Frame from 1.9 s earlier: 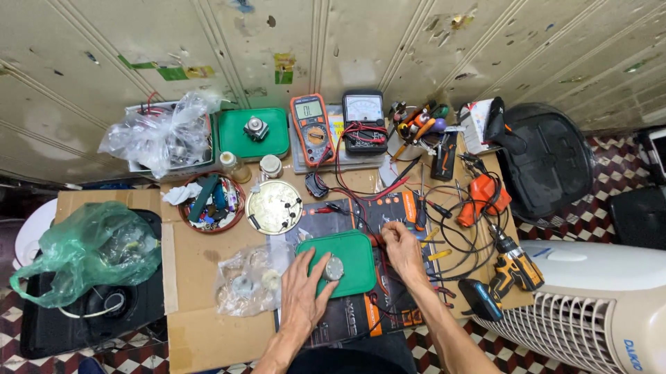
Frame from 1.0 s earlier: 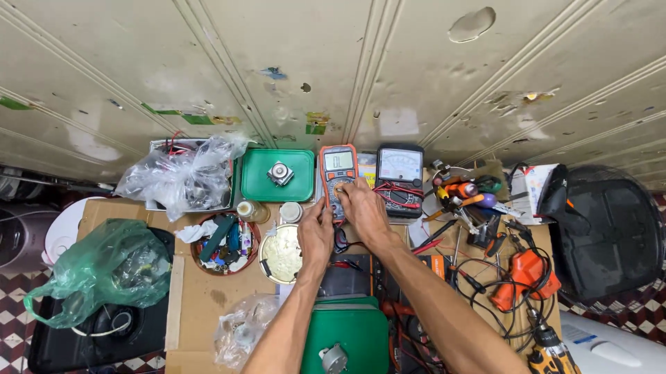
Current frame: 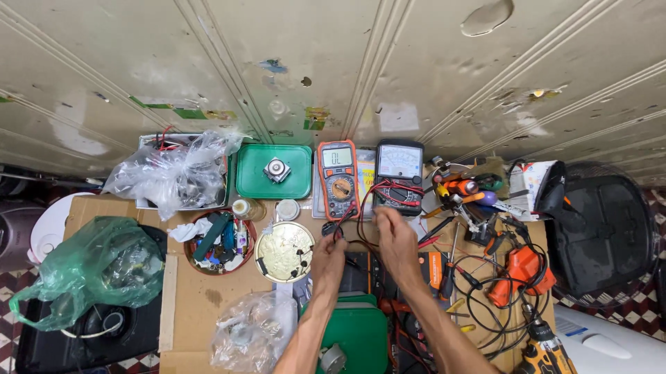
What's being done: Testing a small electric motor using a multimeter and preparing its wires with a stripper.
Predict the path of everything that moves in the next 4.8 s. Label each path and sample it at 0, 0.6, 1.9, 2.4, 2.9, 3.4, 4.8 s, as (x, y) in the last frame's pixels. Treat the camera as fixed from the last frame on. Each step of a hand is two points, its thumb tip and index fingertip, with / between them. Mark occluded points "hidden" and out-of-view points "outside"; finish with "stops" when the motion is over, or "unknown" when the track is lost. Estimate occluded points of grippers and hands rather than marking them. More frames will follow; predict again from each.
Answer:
small round silver motor: (332, 359) (332, 359) (332, 359) (332, 359) (342, 363) outside outside
red test probe with lead: hidden (388, 316) (348, 320) outside outside (391, 335) (385, 334)
left hand: (343, 243)/(342, 239) (327, 218)/(335, 217) (480, 323)/(479, 327) (402, 354)/(402, 337) outside/(350, 368) outside outside
right hand: (382, 215)/(378, 210) (465, 253)/(435, 243) outside/(411, 369) outside/(645, 368) outside outside outside

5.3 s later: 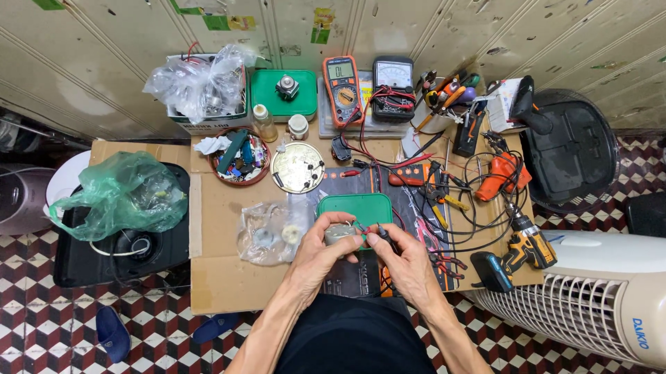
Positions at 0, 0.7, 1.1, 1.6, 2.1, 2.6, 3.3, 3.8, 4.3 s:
small round silver motor: (341, 236) (340, 234) (341, 232) (350, 231) (355, 231) (353, 229) (356, 228) (356, 230) (370, 231)
red test probe with lead: (366, 232) (365, 233) hidden hidden hidden hidden (349, 270) (351, 268) (367, 272)
black test probe with lead: (386, 238) (379, 239) (399, 235) (386, 231) (390, 230) (389, 230) (391, 230) (392, 231) (408, 232)
left hand: (360, 240)/(354, 221) (355, 225)/(352, 222) (360, 225)/(353, 220) (362, 231)/(356, 222) (368, 236)/(358, 224) (365, 234)/(356, 223) (368, 234)/(360, 227) (369, 236)/(361, 228) (385, 238)/(375, 229)
right hand: (372, 238)/(366, 234) (366, 241)/(360, 239) (395, 235)/(395, 214) (377, 237)/(369, 219) (376, 236)/(365, 219) (377, 235)/(363, 221) (379, 232)/(365, 224) (381, 233)/(368, 225) (397, 234)/(383, 227)

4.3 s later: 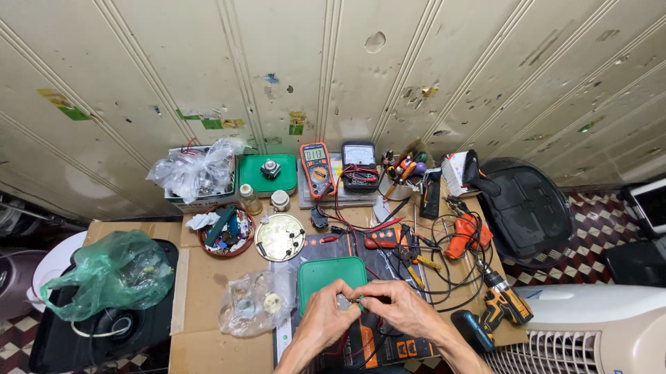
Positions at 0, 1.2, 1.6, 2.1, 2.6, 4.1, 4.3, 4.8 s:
small round silver motor: (343, 301) (344, 280) (330, 285) (337, 291) (337, 289) (351, 297) stops
red test probe with lead: (341, 344) (361, 305) (352, 301) (356, 304) (355, 303) hidden hidden (376, 323)
black test probe with lead: (375, 300) (379, 248) (323, 167) (316, 172) (314, 176) (376, 284) stops
left hand: (356, 307)/(347, 299) (357, 279)/(350, 278) (346, 282)/(342, 283) (352, 289)/(348, 289) (351, 287)/(348, 288) (363, 295)/(351, 294) stops
right hand: (364, 303)/(352, 297) (369, 257)/(353, 247) (323, 172)/(324, 166) (318, 176)/(317, 169) (316, 179)/(319, 173) (370, 291)/(359, 287) stops

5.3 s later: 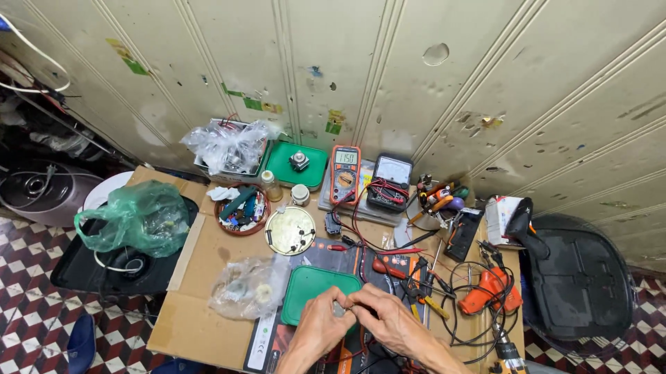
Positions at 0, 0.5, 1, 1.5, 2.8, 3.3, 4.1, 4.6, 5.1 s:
small round silver motor: (339, 309) (344, 312) (344, 330) (342, 337) (353, 354) (345, 351) (340, 360) (344, 358) (349, 359)
red test probe with lead: (342, 348) (345, 353) (348, 356) (351, 358) outside (363, 337) (362, 356) stops
black test probe with lead: (365, 309) (373, 314) (376, 336) (365, 352) (385, 358) (376, 331) outside stops
left hand: (352, 312)/(341, 306) (358, 316)/(349, 309) (358, 335)/(350, 329) (352, 334)/(350, 319) (370, 373)/(354, 324) (356, 356)/(348, 329) (333, 342)/(341, 340) (332, 350)/(339, 334) (340, 352)/(345, 334)
right hand: (358, 312)/(351, 304) (365, 315)/(357, 307) (367, 336)/(359, 325) (355, 359)/(349, 325) (376, 332)/(371, 335) (371, 356)/(364, 343) (376, 339)/(370, 338) (360, 337)/(350, 330) (357, 340)/(353, 342)

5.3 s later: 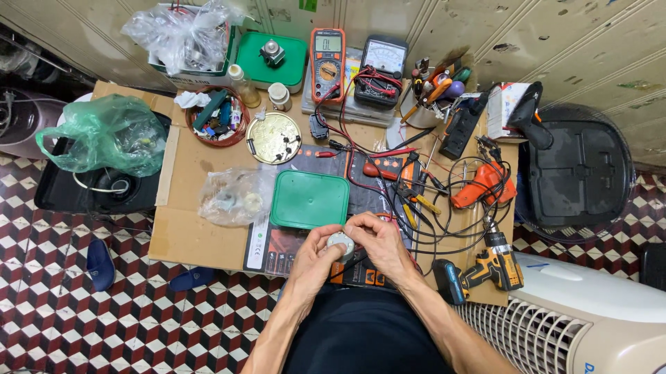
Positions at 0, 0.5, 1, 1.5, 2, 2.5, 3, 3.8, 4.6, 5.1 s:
small round silver motor: (339, 245) (346, 241) (328, 243) (326, 237) (333, 230) (327, 241) (316, 246) (313, 247) (315, 247) (329, 243)
yellow-handled wire stripper: (413, 203) (413, 203) (413, 203) (409, 196) (477, 188) (365, 230) (341, 244) (339, 248) (341, 246) (355, 243)
left hand: (343, 246)/(341, 227) (358, 254)/(343, 224) (325, 238)/(327, 227) (319, 222)/(329, 221) (330, 219)/(337, 214) (325, 226)/(331, 222) (318, 238)/(322, 225) (314, 237)/(322, 231) (317, 237)/(322, 232) (330, 233)/(332, 233)
right hand: (348, 229)/(344, 231) (360, 225)/(352, 225) (414, 216)/(410, 217) (412, 205)/(418, 199) (479, 200)/(480, 188) (367, 241)/(364, 213) (361, 257)/(348, 217) (359, 256)/(349, 222) (367, 253)/(352, 228) (375, 246)/(364, 224)

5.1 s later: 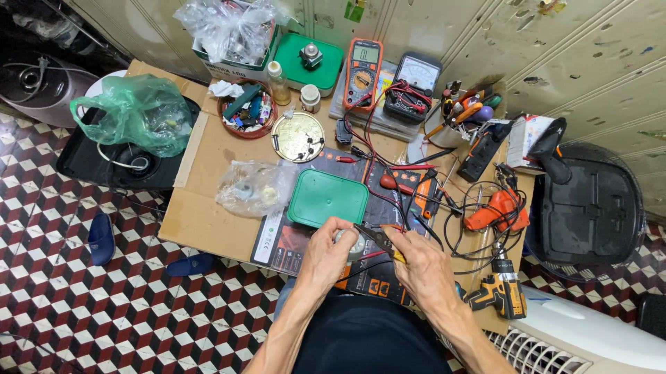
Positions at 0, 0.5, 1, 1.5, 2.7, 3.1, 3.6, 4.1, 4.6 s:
yellow-handled wire stripper: (384, 244) (439, 213) (391, 236) stops
left hand: (353, 232)/(353, 233) (351, 233)/(361, 220) (370, 246)/(356, 219) (363, 243)/(357, 219) (368, 252)/(358, 218) (373, 255)/(358, 217) (371, 250)/(359, 215) (365, 238)/(359, 217) (361, 237)/(361, 218)
right hand: (395, 251)/(387, 228) (422, 226)/(416, 225) (404, 253)/(402, 218) (406, 247)/(402, 218) (403, 245)/(401, 219) (400, 245)/(400, 218) (393, 242)/(398, 221) (403, 246)/(401, 222) (401, 251)/(401, 219)

